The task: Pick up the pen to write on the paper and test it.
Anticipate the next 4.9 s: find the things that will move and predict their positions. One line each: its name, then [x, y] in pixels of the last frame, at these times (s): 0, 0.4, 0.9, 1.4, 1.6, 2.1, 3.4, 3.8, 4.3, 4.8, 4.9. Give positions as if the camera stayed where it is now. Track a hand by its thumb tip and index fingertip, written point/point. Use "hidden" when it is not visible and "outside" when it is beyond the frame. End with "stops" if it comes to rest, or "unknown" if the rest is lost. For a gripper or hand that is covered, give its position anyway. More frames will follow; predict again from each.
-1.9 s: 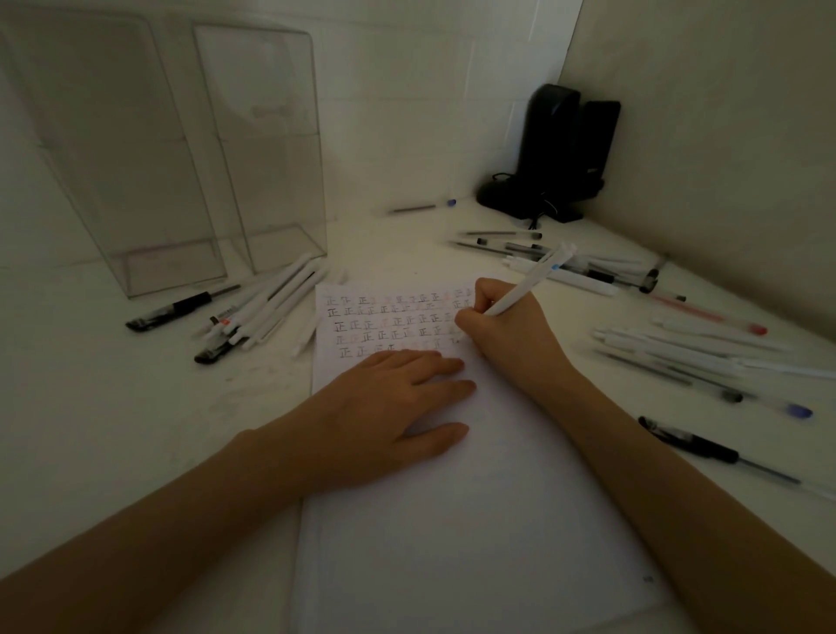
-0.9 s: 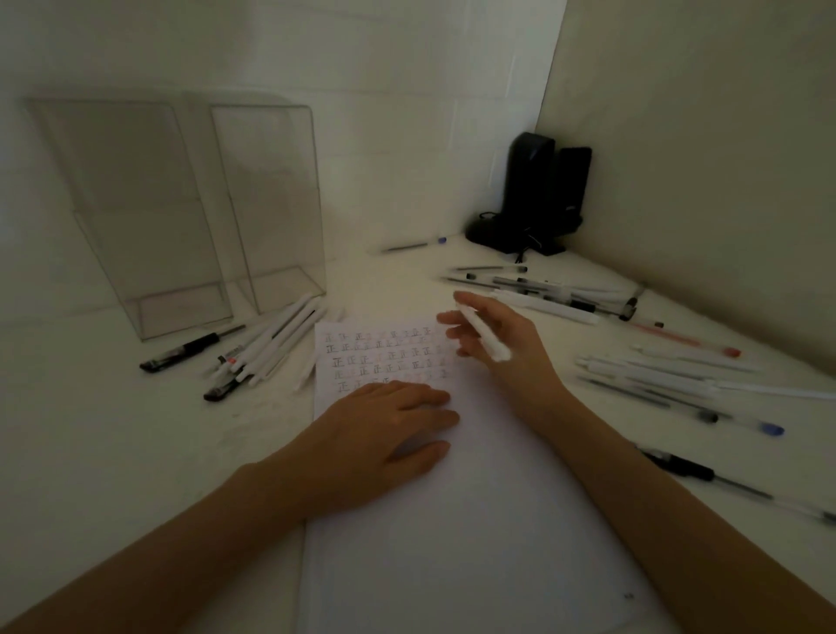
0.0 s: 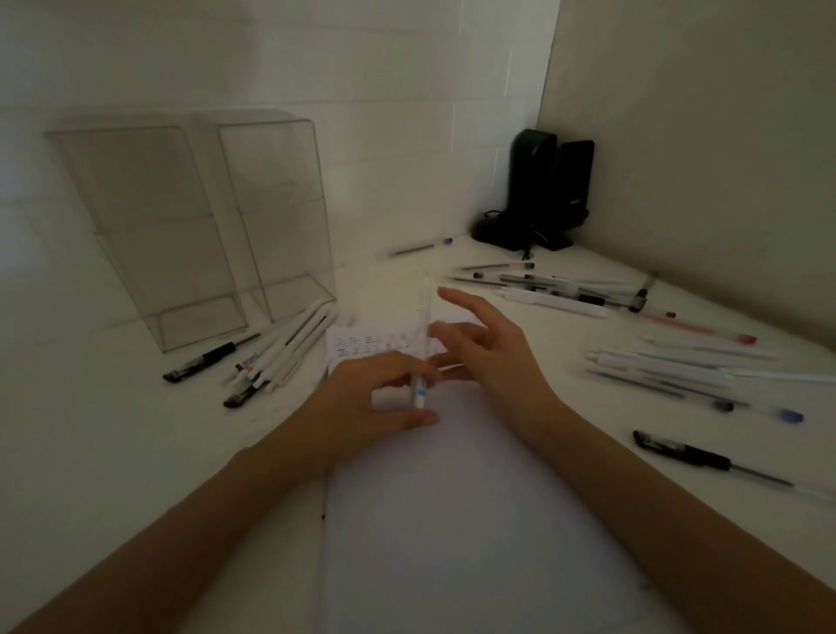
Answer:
white pen with blue label: [422, 350] [290, 298] [267, 333] stops
clear pen with black end: [660, 388] [660, 388] [660, 388] [652, 371] [570, 356] [474, 359] [584, 339] [519, 317] [509, 321] stops
left hand: [438, 414]/[441, 377] [286, 332]/[280, 334] [442, 419]/[430, 396] [443, 424]/[438, 393] [435, 387]/[427, 355] [406, 362]/[402, 358] [459, 409]/[443, 366] [447, 430]/[451, 378] [444, 422]/[448, 379] stops
right hand: [437, 325]/[436, 293] [456, 329]/[451, 317] [562, 326]/[547, 320] [590, 329]/[589, 328] [535, 342]/[516, 326] [510, 360]/[504, 356] [551, 327]/[539, 335] [458, 335]/[478, 342] [461, 342]/[476, 346] stops

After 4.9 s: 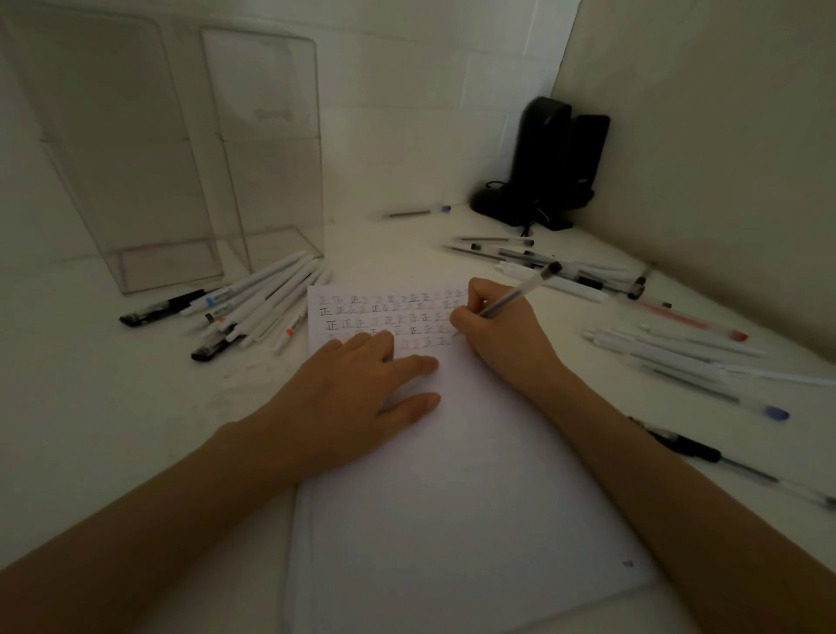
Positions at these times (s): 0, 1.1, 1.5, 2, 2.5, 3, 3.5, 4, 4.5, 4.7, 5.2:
clear pen with black end: [507, 298] [523, 294] [506, 292] [492, 309] outside outside hidden hidden hidden hidden hidden
gel pen with black grip: [726, 460] [726, 460] [726, 460] [726, 460] [726, 460] [726, 460] [726, 460] [683, 418] [429, 336] [449, 342] [496, 342]
left hand: [437, 394]/[442, 350] [403, 336]/[401, 313] [417, 336]/[401, 321] [430, 352]/[421, 352] outside outside outside [504, 427]/[507, 407] [417, 334]/[407, 345] [427, 342]/[418, 344] [460, 366]/[447, 370]
right hand: [456, 314]/[473, 319] [449, 288]/[474, 307] [460, 276]/[455, 308] [448, 282]/[449, 320] outside outside outside [694, 413]/[684, 412] [443, 332]/[441, 327] [472, 329]/[465, 334] [448, 344]/[475, 357]

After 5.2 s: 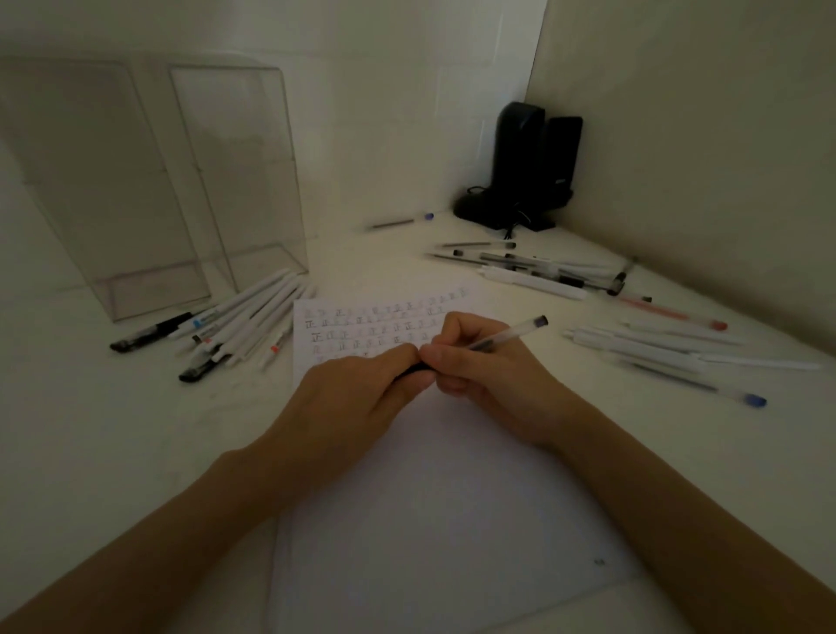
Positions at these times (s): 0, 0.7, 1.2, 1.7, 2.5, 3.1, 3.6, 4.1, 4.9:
gel pen with black grip: [468, 348] [505, 296] [497, 300] [498, 299] [493, 301] [501, 303] [487, 312] [410, 286] [345, 291]
left hand: [429, 374]/[422, 377] [463, 387]/[454, 342] [450, 386]/[440, 359] [452, 384]/[445, 351] [448, 389]/[440, 366] [406, 334]/[401, 318] [413, 340]/[408, 337] [377, 307]/[375, 304] [383, 338]/[378, 328]
right hand: [422, 352]/[447, 364] [449, 315]/[471, 318] [445, 317]/[458, 329] [443, 319]/[461, 324] [441, 320]/[461, 325] [462, 264]/[440, 301] [443, 287]/[450, 321] [411, 307]/[412, 299] [527, 299]/[540, 286]

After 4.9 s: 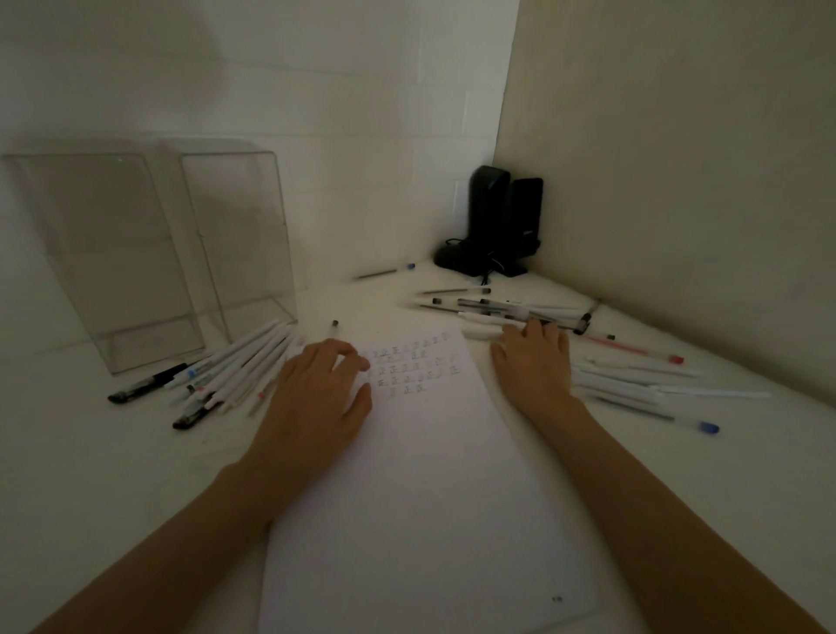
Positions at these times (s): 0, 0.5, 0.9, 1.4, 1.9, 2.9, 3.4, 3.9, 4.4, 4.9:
gel pen with black grip: [330, 339] [330, 347] [328, 350] [323, 365] [323, 365] [323, 365] [323, 365] [323, 365] [325, 355] [262, 363]
white retractable pen: [503, 335] [534, 320] [500, 336] [483, 326] [475, 346] [482, 338] [480, 339] [470, 369] [331, 358] [267, 369]
left hand: [365, 381]/[361, 372] [366, 390]/[367, 393] [369, 391]/[369, 398] [415, 428]/[420, 416] [441, 472]/[459, 419] [442, 476]/[458, 417] [439, 473]/[458, 419] [419, 408]/[419, 407] [331, 360]/[316, 370] [260, 374]/[242, 377]
right hand: [500, 340]/[512, 328] [532, 329]/[522, 300] [422, 335]/[459, 349] [473, 310]/[465, 295] [430, 339]/[435, 350] [435, 361]/[446, 367] [432, 363]/[445, 367] [426, 341]/[439, 345] [411, 363]/[397, 311] [412, 377]/[399, 378]

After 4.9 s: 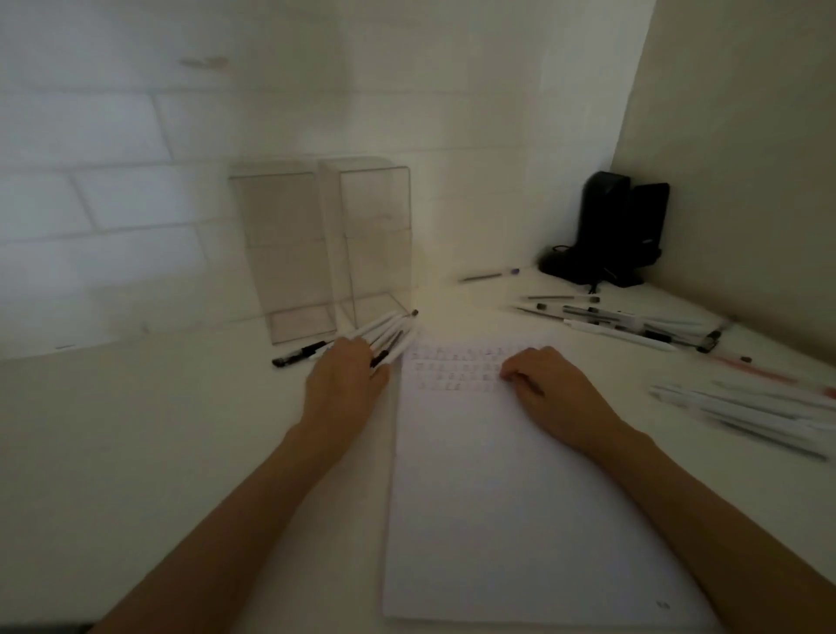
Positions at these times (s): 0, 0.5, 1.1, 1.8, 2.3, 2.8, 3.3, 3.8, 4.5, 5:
gel pen with black grip: [385, 346] [314, 353] [312, 361] stops
white retractable pen: [391, 352] [315, 369] [298, 385] stops
clear pen with blue end: [771, 437] [771, 437] [771, 437] [797, 444] [631, 374] [581, 358] [581, 381] [701, 347] [682, 376] [677, 377]
bunch of white and black pens: [359, 340] [326, 358] [332, 354] stops
left hand: [384, 355]/[368, 356] [321, 383]/[296, 348] [474, 402]/[452, 372] [558, 428]/[542, 413] [561, 387]/[538, 359] [511, 377]/[507, 369] [548, 407]/[522, 417] [565, 414]/[546, 367] [640, 457]/[630, 409] [637, 455]/[626, 413]
right hand: [515, 375]/[502, 374] [514, 375]/[502, 375] [531, 388]/[517, 369] [746, 431]/[739, 427] [567, 381]/[553, 379] [615, 351]/[594, 357] [557, 381]/[548, 398] [670, 329]/[637, 347] [624, 385]/[638, 393] [621, 386]/[640, 393]

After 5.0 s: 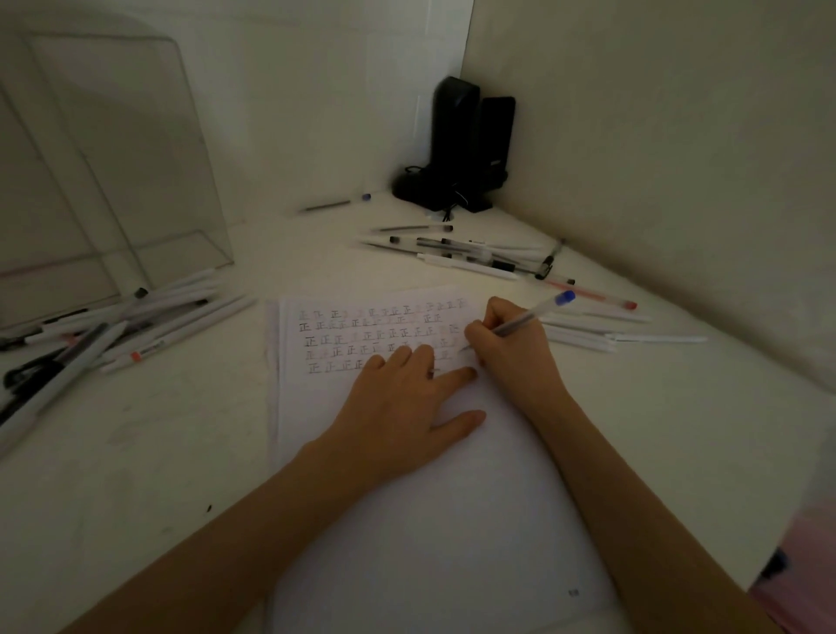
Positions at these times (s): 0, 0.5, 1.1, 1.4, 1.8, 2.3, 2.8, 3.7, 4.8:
clear pen with blue end: [519, 322] [518, 323] [527, 319] [519, 320] [498, 330] [510, 346] outside hidden hidden
slim white pen: [567, 341] [567, 341] [567, 341] [567, 341] [567, 341] [567, 341] [567, 341] [567, 341] [414, 350]
left hand: [483, 406]/[475, 356] [486, 405]/[477, 357] [433, 360]/[436, 342] [437, 349]/[425, 322] [442, 353]/[430, 356] [458, 382]/[443, 379] [801, 622]/[767, 494] [614, 448]/[589, 397] [365, 358]/[364, 353]
right hand: [471, 327]/[487, 334] [471, 328]/[485, 335] [465, 304]/[483, 328] [483, 279]/[457, 331] [446, 307]/[459, 337] [452, 325]/[476, 354] outside [669, 417]/[648, 408] [397, 346]/[401, 349]

